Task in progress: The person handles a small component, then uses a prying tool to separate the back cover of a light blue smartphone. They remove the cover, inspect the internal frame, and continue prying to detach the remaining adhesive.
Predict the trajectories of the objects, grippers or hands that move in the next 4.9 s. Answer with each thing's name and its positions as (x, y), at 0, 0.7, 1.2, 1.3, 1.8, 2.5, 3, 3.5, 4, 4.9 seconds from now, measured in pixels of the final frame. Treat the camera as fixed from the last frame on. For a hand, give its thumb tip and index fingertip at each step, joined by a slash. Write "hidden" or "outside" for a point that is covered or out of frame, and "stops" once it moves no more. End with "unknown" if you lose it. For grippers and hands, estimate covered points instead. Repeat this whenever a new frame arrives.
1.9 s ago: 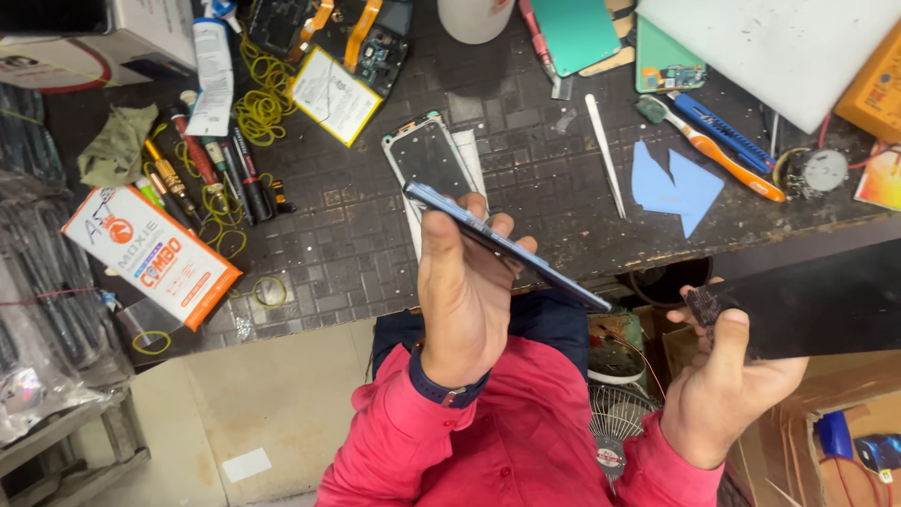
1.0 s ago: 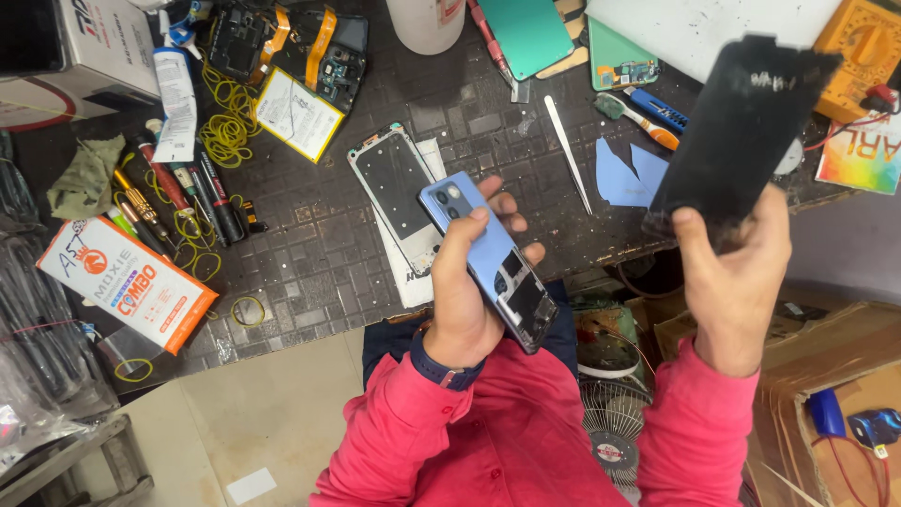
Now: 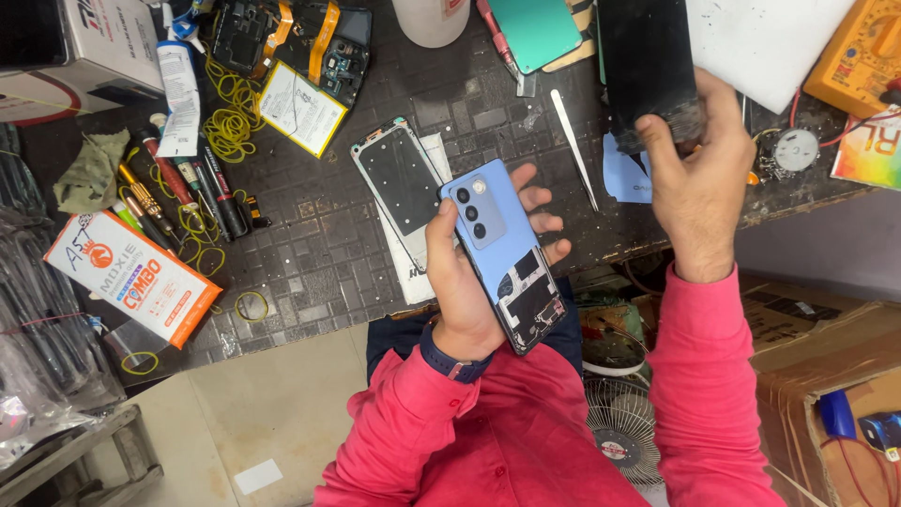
light blue smartphone: (503, 256) (489, 284) (478, 306) (474, 308) (471, 318) (469, 318) (468, 321) (461, 318) (460, 318) (436, 320)
thin black plastic prying sheet: (649, 59) (751, 185) (695, 263) (699, 263) (723, 278) (689, 248) (709, 255) (707, 271) (675, 263) (607, 219)
left hand: (444, 199)/(530, 170) (401, 244)/(499, 198) (369, 281)/(492, 242) (363, 285)/(489, 249) (356, 313)/(494, 283) (360, 318)/(500, 288) (360, 324)/(497, 295) (354, 322)/(497, 302) (361, 324)/(493, 292) (331, 322)/(467, 275)
right hand: (644, 120)/(678, 75) (664, 241)/(661, 219) (579, 319)/(586, 311) (572, 320)/(582, 312) (572, 325)/(583, 324) (559, 326)/(565, 328) (564, 327)/(572, 324) (554, 323)/(567, 320) (545, 320)/(559, 316) (527, 298)/(531, 303)

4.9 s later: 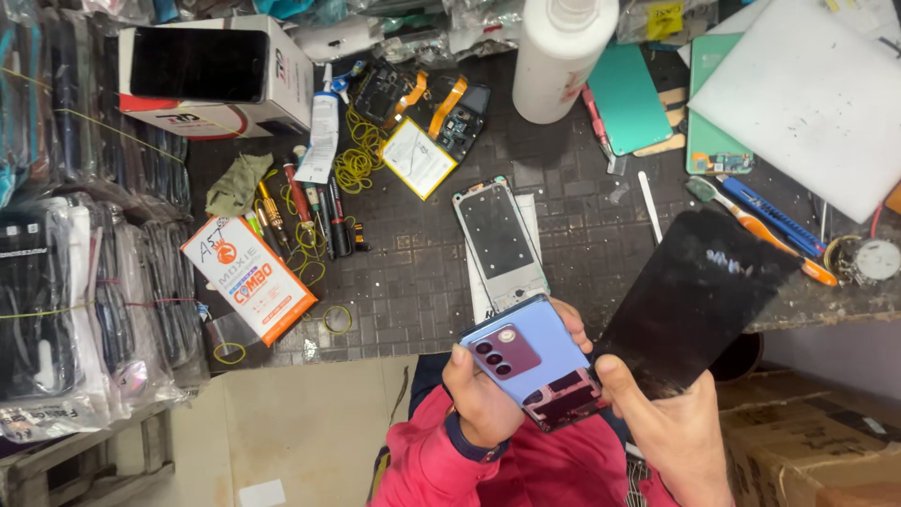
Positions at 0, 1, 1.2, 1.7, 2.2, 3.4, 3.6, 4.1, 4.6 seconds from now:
light blue smartphone: (535, 363) (534, 362) (533, 361) (536, 362) (515, 351) (564, 368) (561, 409) (570, 393) (568, 396)
thin black plastic prying sheet: (693, 303) (708, 317) (710, 322) (680, 310) (724, 295) (813, 260) (720, 262) (723, 380) (732, 329)
left hand: (447, 345)/(563, 329) (438, 343)/(567, 336) (440, 342)/(567, 334) (444, 340)/(567, 332) (425, 319)/(529, 281) (448, 342)/(536, 333) (532, 364)/(590, 347) (542, 373)/(593, 347) (551, 379)/(593, 352)
right hand: (603, 362)/(605, 367) (604, 366)/(605, 382) (602, 366)/(602, 380) (597, 372)/(593, 350) (647, 357)/(645, 358) (656, 317)/(652, 292) (619, 334)/(616, 318) (667, 371)/(666, 366) (658, 376)/(649, 370)

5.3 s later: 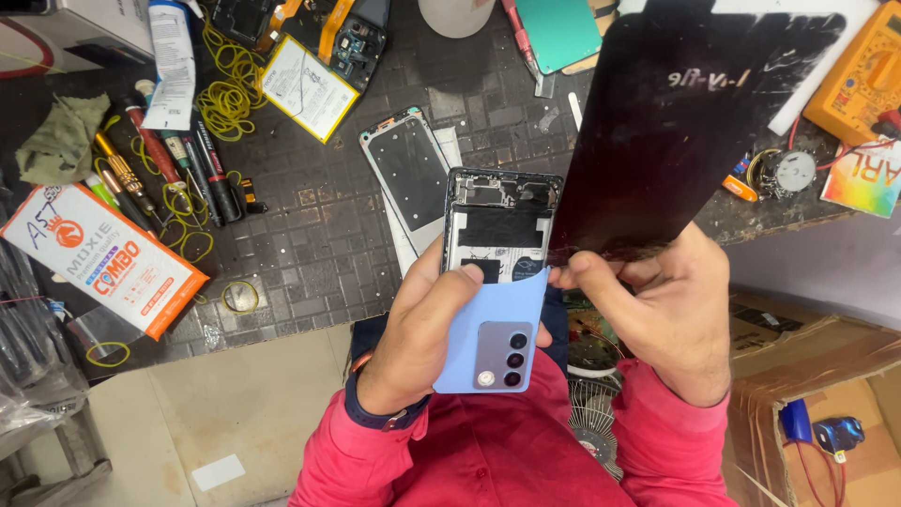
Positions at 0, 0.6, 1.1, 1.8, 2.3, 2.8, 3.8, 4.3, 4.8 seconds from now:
light blue smartphone: (497, 282) (508, 281) (506, 273) (511, 270) (516, 272) (520, 276) (508, 273) (483, 270) (424, 273)
thin black plastic prying sheet: (676, 130) (710, 177) (725, 226) (702, 204) (711, 179) (713, 206) (671, 127) (622, 118) (468, 133)
left hand: (473, 268)/(515, 229) (487, 271)/(524, 255) (488, 259)/(527, 241) (490, 259)/(529, 240) (495, 263)/(533, 247) (498, 266)/(534, 252) (485, 260)/(525, 237) (465, 271)/(504, 239) (404, 275)/(434, 233)
right hand: (582, 256)/(594, 226) (572, 260)/(586, 243) (572, 258)/(584, 246) (575, 248)/(588, 232) (580, 254)/(589, 240) (572, 259)/(578, 248) (573, 236)/(572, 235) (572, 235)/(564, 206) outside

